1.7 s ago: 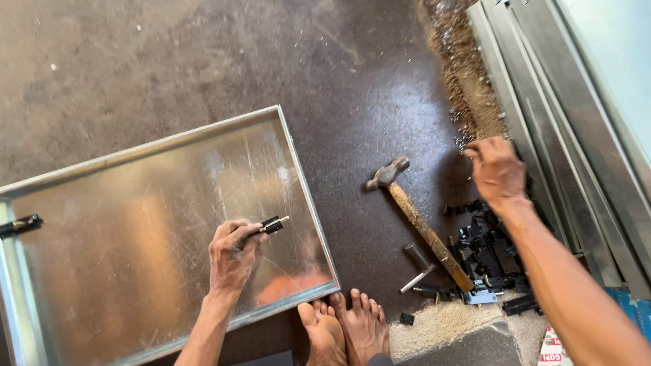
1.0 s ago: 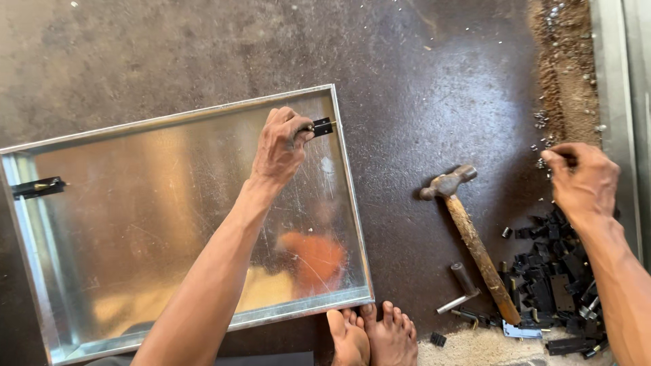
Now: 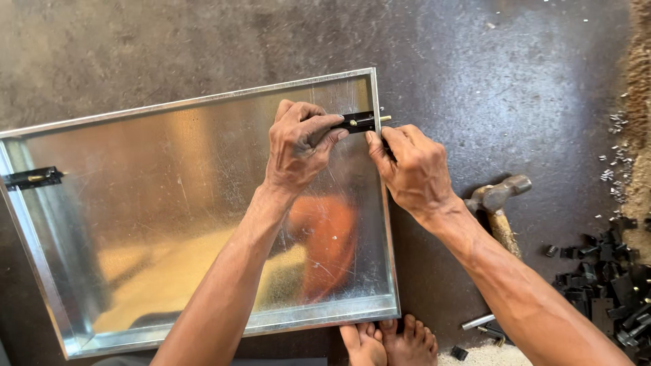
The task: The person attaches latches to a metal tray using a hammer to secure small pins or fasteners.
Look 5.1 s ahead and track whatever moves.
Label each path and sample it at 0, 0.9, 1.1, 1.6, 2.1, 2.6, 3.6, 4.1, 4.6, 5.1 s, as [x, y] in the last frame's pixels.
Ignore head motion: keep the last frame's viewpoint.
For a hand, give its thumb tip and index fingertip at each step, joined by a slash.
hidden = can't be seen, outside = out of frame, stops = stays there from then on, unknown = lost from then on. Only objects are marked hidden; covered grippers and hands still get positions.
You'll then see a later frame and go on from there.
wooden-handled ball-peen hammer: [506, 236] [501, 252] [466, 199] [442, 169] [552, 187] [541, 223] [604, 238] [482, 193] [540, 244] [512, 267]
black latch with brass pin: [358, 122] [367, 145] [364, 143] [361, 146] [378, 153] stops
thin silver metal punch: [478, 321] [478, 321] [478, 321] [478, 321] [478, 321] [450, 256] [381, 95] [348, 78] [455, 182] [546, 270]
thick dark cylindrical rivet setter: [480, 305] [480, 305] [480, 305] [480, 305] [480, 305] [480, 305] [480, 305] [480, 305] [438, 209] [390, 101]
left hand: [345, 134]/[341, 118] [366, 151]/[346, 134] [354, 148]/[346, 139] [350, 142]/[345, 141] [374, 165]/[377, 169] [461, 357]/[463, 348] [372, 108]/[381, 97] [373, 94]/[378, 90] [476, 318]/[481, 313] [390, 120]/[400, 100]
right hand: [370, 138]/[382, 139] [513, 295]/[528, 286] [469, 266]/[467, 254] [441, 228]/[445, 243] [551, 251]/[537, 274] [545, 277]/[534, 300] [587, 239]/[550, 253] [490, 233]/[505, 263] [533, 280]/[536, 299] [518, 307]/[523, 327]

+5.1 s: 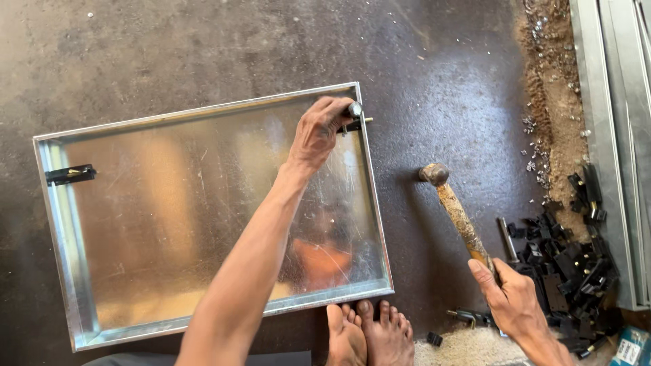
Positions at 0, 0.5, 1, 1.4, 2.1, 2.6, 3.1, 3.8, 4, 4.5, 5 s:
shiny rectangular metal tray: [216, 217] [216, 217] [216, 217] [216, 217] [216, 217] [194, 234] [169, 195] [217, 214] stops
wooden-handled ball-peen hammer: [463, 224] [567, 148] [603, 118] [451, 194] [479, 279] [479, 279] [479, 279] [452, 237] [380, 190] [359, 160] [359, 160]
thick dark cylindrical rivet setter: [353, 110] [346, 105] [349, 102] [353, 110] [428, 162] [485, 163] [525, 173] stops
left hand: [350, 116]/[356, 100] [337, 109]/[343, 92] [339, 106]/[346, 93] [345, 112]/[359, 109] [301, 214]/[299, 214] [281, 338]/[271, 338] [216, 307]/[203, 319] [282, 204]/[274, 203] [305, 91]/[284, 71] [329, 116]/[302, 89] [328, 114]/[305, 93]
right hand: [478, 264]/[488, 286] [570, 201]/[530, 194] [487, 185]/[470, 188] [464, 234]/[469, 236] [519, 167]/[524, 164] [483, 174]/[485, 168] [367, 164]/[371, 147] [472, 268]/[481, 257] [408, 236]/[415, 245] [397, 215]/[401, 239] [395, 218]/[401, 235]

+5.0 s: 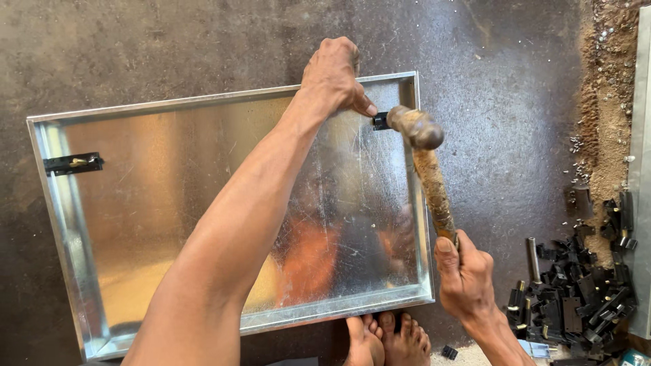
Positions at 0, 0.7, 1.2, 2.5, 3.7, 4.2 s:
wooden-handled ball-peen hammer: [432, 185] [451, 203] outside [456, 207] [500, 127] [477, 226]
thin silver metal punch: [533, 260] [533, 260] hidden [386, 117] [356, 42] [379, 47]
left hand: [375, 111]/[349, 82] [374, 111]/[349, 82] [523, 267]/[535, 268] [372, 122]/[387, 114] [368, 95]/[339, 40] [374, 79]/[369, 31]
right hand: [441, 243]/[440, 259] [455, 253]/[448, 277] [616, 310]/[573, 310] [454, 238]/[454, 267] [475, 224]/[456, 254] [482, 266]/[471, 289]

